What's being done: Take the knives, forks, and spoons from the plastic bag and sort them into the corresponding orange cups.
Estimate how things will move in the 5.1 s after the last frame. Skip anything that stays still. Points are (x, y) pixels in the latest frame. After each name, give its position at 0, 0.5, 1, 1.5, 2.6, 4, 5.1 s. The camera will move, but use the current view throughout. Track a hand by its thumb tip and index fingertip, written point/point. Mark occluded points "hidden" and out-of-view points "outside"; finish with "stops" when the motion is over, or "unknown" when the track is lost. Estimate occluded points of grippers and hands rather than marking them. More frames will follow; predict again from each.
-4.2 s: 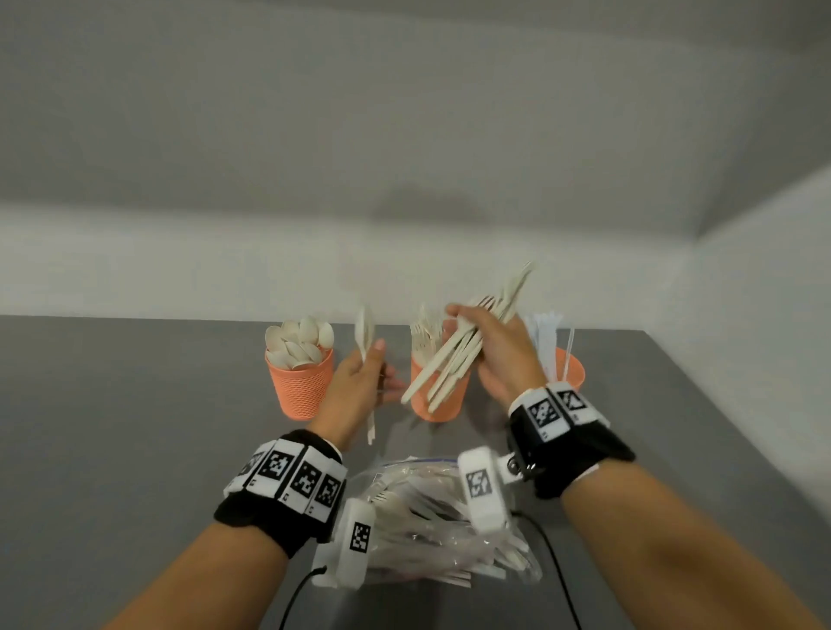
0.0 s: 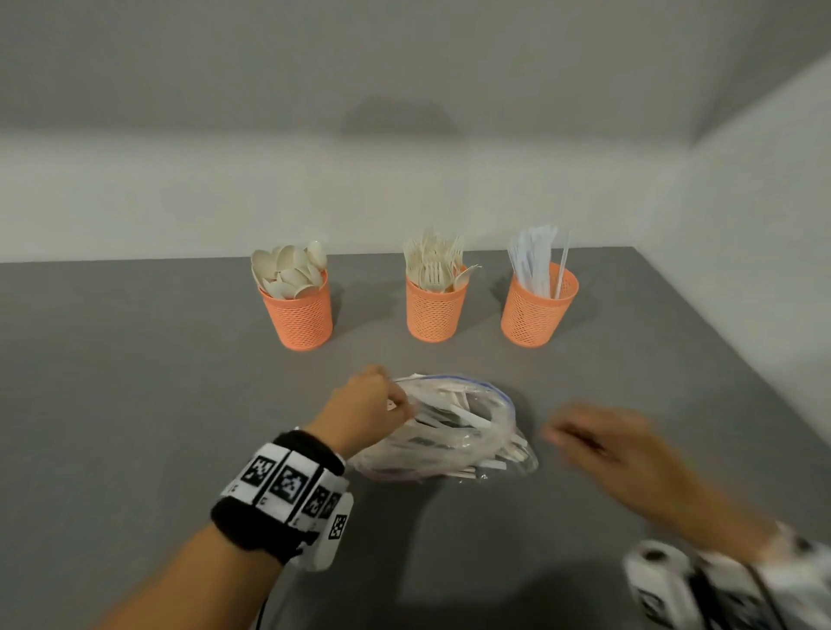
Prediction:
clear plastic zip bag: (444, 429) (423, 419) (415, 423) (414, 439) (441, 444) (428, 434) (428, 434)
bunch of plastic cutlery, mostly spoons: hidden hidden (408, 421) (403, 414) (439, 364) (452, 310) (420, 315)
left hand: (414, 408)/(409, 415) (384, 402)/(400, 367) (357, 425)/(374, 370) (348, 438)/(371, 391) (407, 347)/(400, 364) (475, 360)/(447, 297) (447, 323)/(451, 304)
right hand: (539, 438)/(543, 458) (458, 411)/(454, 397) (424, 464)/(428, 425) (419, 465)/(399, 422) (410, 371)/(406, 359) (424, 289)/(428, 276) (448, 297)/(446, 289)

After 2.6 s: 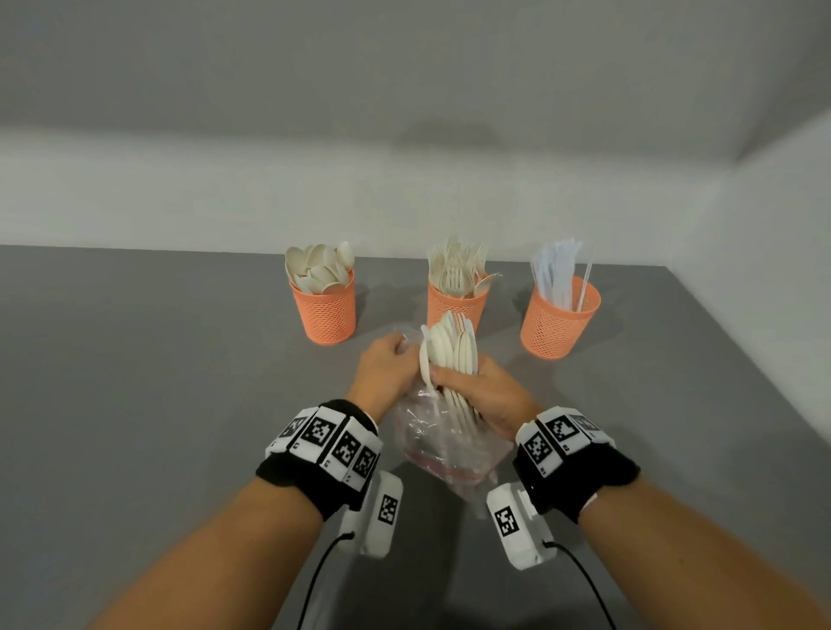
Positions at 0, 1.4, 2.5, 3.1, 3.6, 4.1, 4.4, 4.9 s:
bunch of plastic cutlery, mostly spoons: (452, 364) (467, 313) (437, 315) (439, 317) (441, 317) stops
few white plastic knives: hidden hidden (459, 309) (460, 312) (468, 309) (487, 295) (483, 299) (488, 310)
left hand: (422, 345)/(415, 361) (486, 362)/(464, 299) (462, 325)/(468, 307) (463, 332)/(474, 322) (470, 325)/(477, 309) (476, 327)/(480, 315) (475, 338)/(485, 301) (488, 329)/(485, 301)
right hand: (424, 368)/(421, 356) (442, 291)/(448, 278) (465, 299)/(464, 292) (464, 295)/(460, 304) (471, 304)/(471, 310) (484, 274)/(472, 261) (444, 302)/(454, 298) (449, 306)/(453, 298)

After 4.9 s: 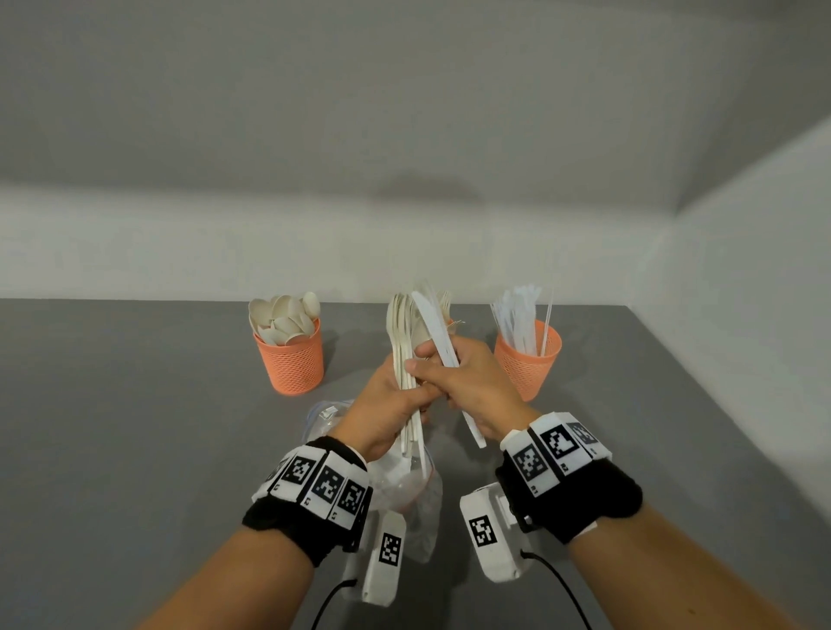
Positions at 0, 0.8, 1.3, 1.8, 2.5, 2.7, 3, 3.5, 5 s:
bunch of plastic cutlery, mostly spoons: (406, 369) (408, 343) (390, 327) (382, 344) (351, 340) (366, 338) (363, 327) (393, 342) (344, 346)
few white plastic knives: (448, 361) (449, 340) (571, 241) hidden hidden hidden hidden hidden hidden
single white plastic knife: hidden hidden hidden hidden (414, 376) (409, 365) (506, 327) (549, 321) (550, 323)
left hand: (449, 380)/(445, 352) (433, 348)/(447, 324) (423, 322)/(426, 335) (412, 321)/(422, 324) (374, 322)/(372, 323) (392, 319)/(386, 317) (379, 307)/(373, 293) (422, 334)/(429, 313) (378, 340)/(383, 338)
right hand: (409, 359)/(414, 349) (430, 324)/(409, 326) (553, 230)/(542, 241) (516, 290)/(522, 270) (446, 400)/(442, 396) (431, 385)/(414, 363) (509, 337)/(503, 349) (539, 340)/(537, 339) (495, 235)/(490, 226)

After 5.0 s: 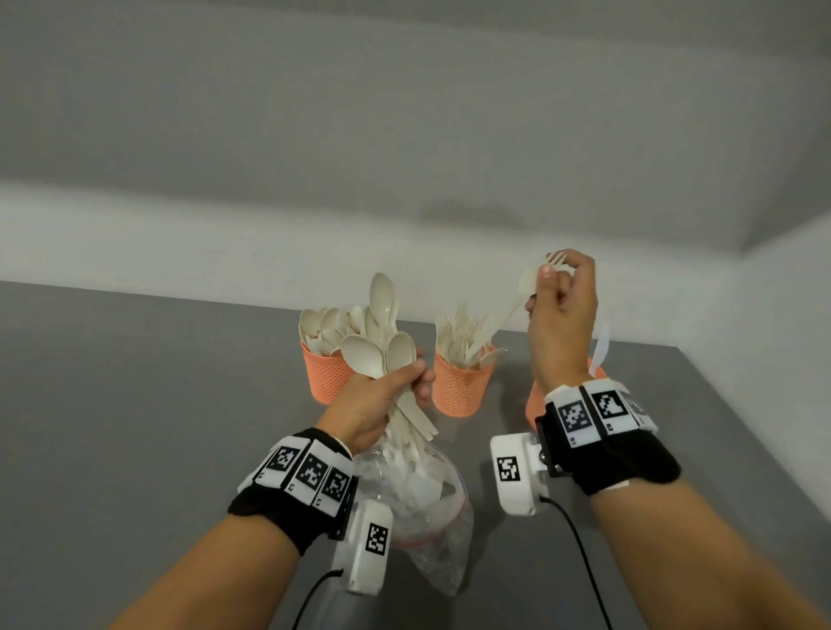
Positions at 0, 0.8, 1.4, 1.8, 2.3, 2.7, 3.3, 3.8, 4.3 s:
bunch of plastic cutlery, mostly spoons: (390, 364) (370, 356) (383, 366) (379, 366) (382, 363) (393, 352) (397, 283) (379, 302) (349, 325)
left hand: (423, 361)/(428, 359) (403, 332)/(408, 338) (402, 338)/(415, 346) (395, 330)/(407, 351) (391, 323)/(375, 297) (373, 324)/(379, 296) (348, 346)/(305, 308) (358, 357)/(330, 320) (355, 354)/(316, 307)
right hand: (550, 266)/(546, 258) (385, 379)/(384, 347) (410, 352)/(395, 360) (370, 387)/(363, 381) (365, 395)/(367, 399) (363, 347)/(365, 357) (376, 273)/(380, 283) (346, 296)/(358, 305) (335, 289)/(375, 274)

